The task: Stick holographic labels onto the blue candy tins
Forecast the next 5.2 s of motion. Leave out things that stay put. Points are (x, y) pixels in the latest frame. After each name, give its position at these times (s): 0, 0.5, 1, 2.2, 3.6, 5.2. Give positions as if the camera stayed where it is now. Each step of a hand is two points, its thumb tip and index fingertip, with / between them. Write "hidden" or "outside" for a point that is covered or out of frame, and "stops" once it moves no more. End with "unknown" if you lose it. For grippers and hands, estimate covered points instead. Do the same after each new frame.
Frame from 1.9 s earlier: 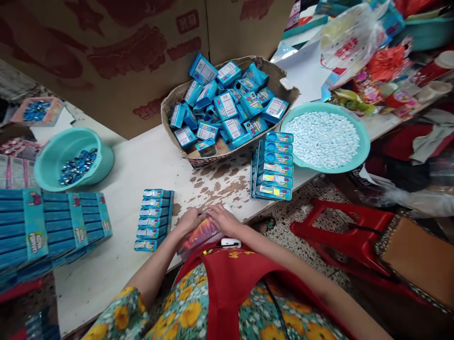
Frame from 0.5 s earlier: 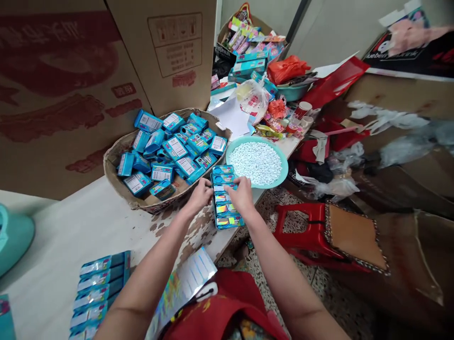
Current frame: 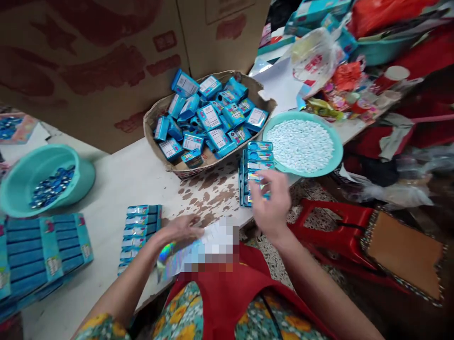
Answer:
holographic label sheet: (199, 251) (188, 250) (188, 244) (207, 241) (196, 242) (203, 245)
small holographic label: hidden hidden (197, 224) (256, 151) (261, 155) hidden
left hand: (204, 225)/(206, 218) (187, 234)/(185, 240) (190, 219)/(193, 219) (248, 150)/(250, 143) (183, 230)/(181, 237) (254, 155)/(241, 147)
right hand: (249, 183)/(249, 174) (200, 237)/(190, 231) (199, 221)/(203, 223) (265, 148)/(265, 152) (196, 246)/(190, 240) (278, 158)/(266, 154)

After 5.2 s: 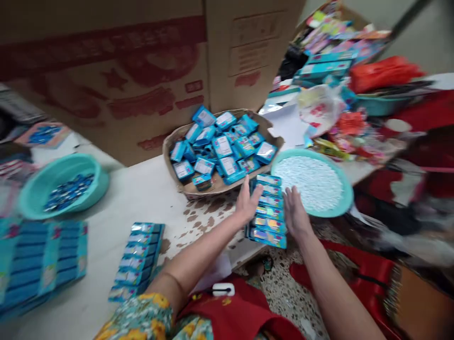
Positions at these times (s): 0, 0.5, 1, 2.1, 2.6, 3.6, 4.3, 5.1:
holographic label sheet: (211, 271) (211, 271) (211, 271) (212, 267) (214, 269) (225, 273) (225, 273) (213, 266)
tray of blue candy tins: (269, 211) (174, 231) (103, 275) (105, 269) (105, 269) hidden hidden hidden
small holographic label: hidden hidden hidden hidden hidden (246, 238) (260, 233) (258, 235)
right hand: (288, 196)/(275, 189) (193, 231)/(207, 205) (139, 257)/(142, 242) (228, 259)/(228, 252) (213, 264)/(208, 249) (252, 241)/(252, 242) (274, 234)/(278, 235) (208, 262)/(208, 261)

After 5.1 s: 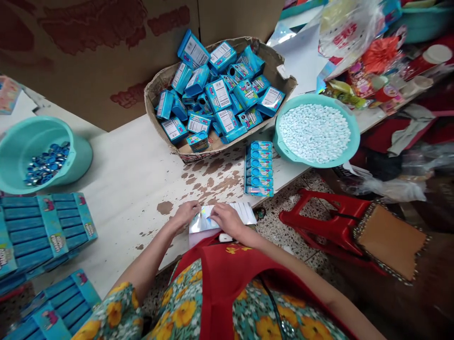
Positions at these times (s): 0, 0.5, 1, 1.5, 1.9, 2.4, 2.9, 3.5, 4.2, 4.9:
holographic label sheet: (216, 219) (227, 220) (227, 220) (223, 220) (216, 221) (215, 218) (223, 217) (223, 217) (223, 217) (219, 219)
small holographic label: hidden (244, 194) (259, 179) stops
small holographic label: hidden hidden hidden hidden hidden hidden (242, 181) (271, 171) (260, 171) (259, 172)
left hand: (200, 209)/(200, 212) (244, 195)/(241, 199) (254, 179)/(252, 176) (210, 213)/(208, 211) (198, 211)/(195, 215) (197, 208)/(194, 212) (240, 185)/(237, 192) (270, 174)/(266, 172) (255, 173)/(252, 171) (195, 213)/(195, 211)
right hand: (212, 217)/(211, 216) (249, 193)/(251, 196) (269, 178)/(272, 178) (269, 179)/(275, 176) (205, 223)/(198, 206) (205, 213)/(207, 213) (249, 181)/(251, 185) (279, 169)/(279, 174) (266, 169)/(273, 170) (202, 217)/(198, 204)

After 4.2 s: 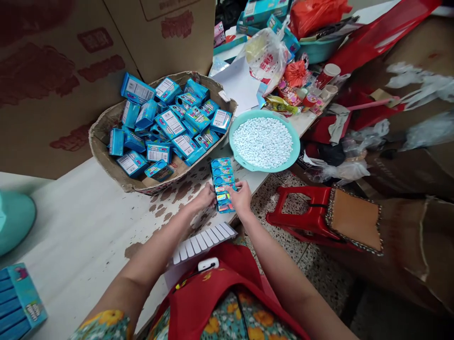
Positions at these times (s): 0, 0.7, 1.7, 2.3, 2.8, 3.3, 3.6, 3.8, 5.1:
small holographic label: hidden hidden (203, 204) (221, 179) stops
small holographic label: hidden hidden hidden hidden hidden hidden hidden (162, 247) (218, 170)
left hand: (218, 193)/(216, 191) (165, 252)/(165, 250) (202, 205)/(201, 209) (215, 178)/(212, 179) (196, 203)/(192, 203) (158, 258)/(156, 269) (157, 255)/(157, 263) (153, 248)/(155, 253) (214, 180)/(211, 183)
right hand: (227, 186)/(234, 186) (172, 255)/(165, 241) (205, 202)/(209, 204) (226, 177)/(231, 176) (228, 183)/(228, 178) (164, 265)/(155, 254) (164, 269)/(160, 267) (165, 247)/(169, 247) (227, 169)/(228, 167)

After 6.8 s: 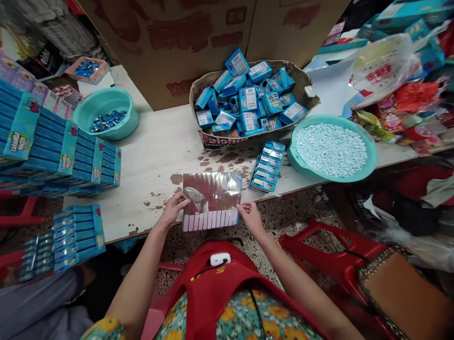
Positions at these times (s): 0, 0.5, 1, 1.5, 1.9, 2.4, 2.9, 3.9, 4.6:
holographic label sheet: (211, 200) (215, 210) (223, 204) (227, 203) (237, 204) (237, 213) (209, 200) (212, 186) (222, 178)
small holographic label: hidden hidden hidden hidden hidden hidden hidden (250, 172) (274, 139)
left hand: (190, 201)/(188, 202) (188, 202)/(181, 189) (194, 199)/(193, 191) (194, 197)/(193, 189) (270, 216)/(272, 194) (225, 197)/(221, 198) unknown
right hand: (239, 207)/(243, 203) (248, 202)/(251, 199) (259, 208)/(262, 197) (271, 209)/(273, 199) (280, 212)/(281, 202) (267, 206)/(266, 206) (234, 183)/(230, 180) (254, 170)/(255, 174) (281, 138)/(281, 140)

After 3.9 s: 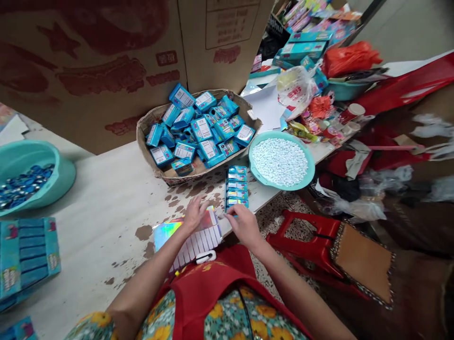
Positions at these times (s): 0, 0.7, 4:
holographic label sheet: (187, 241) (196, 226) (180, 253)
small holographic label: (222, 215) (235, 167) hidden
left hand: (209, 204)/(210, 199) (229, 167)/(229, 166) (165, 252)/(164, 242)
right hand: (225, 213)/(227, 216) (241, 165)/(241, 167) (192, 226)/(193, 223)

